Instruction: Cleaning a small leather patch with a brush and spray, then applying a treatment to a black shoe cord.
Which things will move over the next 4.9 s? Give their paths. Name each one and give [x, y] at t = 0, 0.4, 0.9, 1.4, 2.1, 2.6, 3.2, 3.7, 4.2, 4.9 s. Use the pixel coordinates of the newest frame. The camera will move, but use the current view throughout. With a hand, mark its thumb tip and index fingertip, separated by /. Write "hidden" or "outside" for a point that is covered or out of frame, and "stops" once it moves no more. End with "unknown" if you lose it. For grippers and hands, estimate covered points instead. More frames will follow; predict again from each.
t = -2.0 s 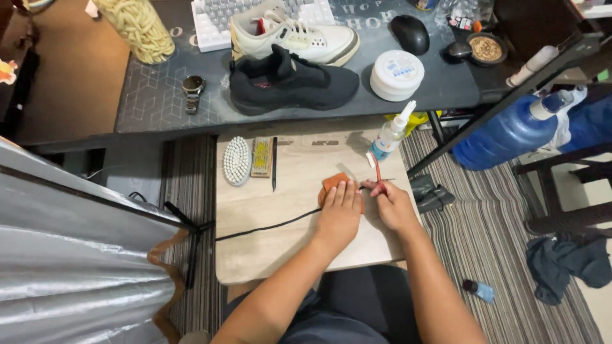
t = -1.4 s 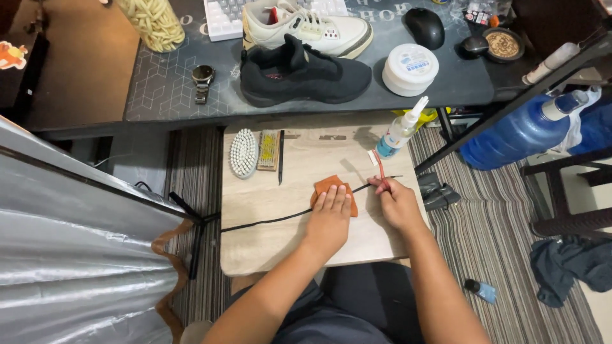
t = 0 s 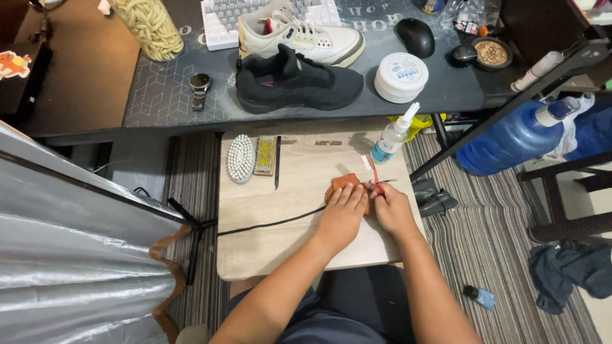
orange leather patch: [347, 190] [345, 191] [330, 199] [308, 208] [334, 194] [328, 201] [336, 194] [346, 193] [330, 201] [339, 185]
left hand: [357, 212]/[366, 195] [354, 216]/[362, 199] [334, 223]/[345, 206] [315, 232]/[323, 216] [329, 211]/[339, 196] [330, 221]/[338, 208] [334, 211]/[341, 195] [352, 215]/[359, 202] [336, 221]/[342, 211] [341, 207]/[351, 190]

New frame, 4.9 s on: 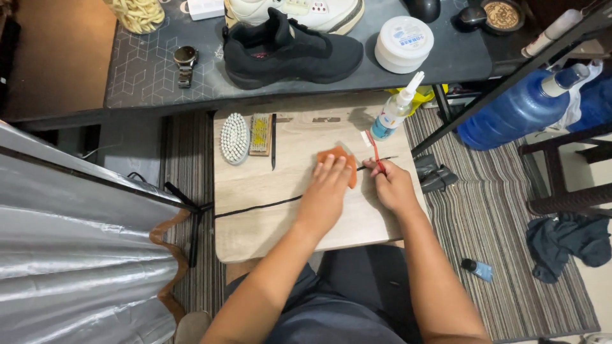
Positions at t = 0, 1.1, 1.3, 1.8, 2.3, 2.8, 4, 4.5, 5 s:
orange leather patch: [338, 163] [288, 190] [272, 196] [237, 207] [212, 214] [345, 171] [261, 201] [215, 211] [335, 167]
left hand: [340, 185]/[350, 168] [295, 213]/[301, 198] [277, 218]/[286, 202] [241, 234]/[249, 212] [208, 239]/[208, 214] [341, 186]/[348, 167] [266, 226]/[272, 204] [222, 235]/[217, 212] [333, 187]/[341, 170]

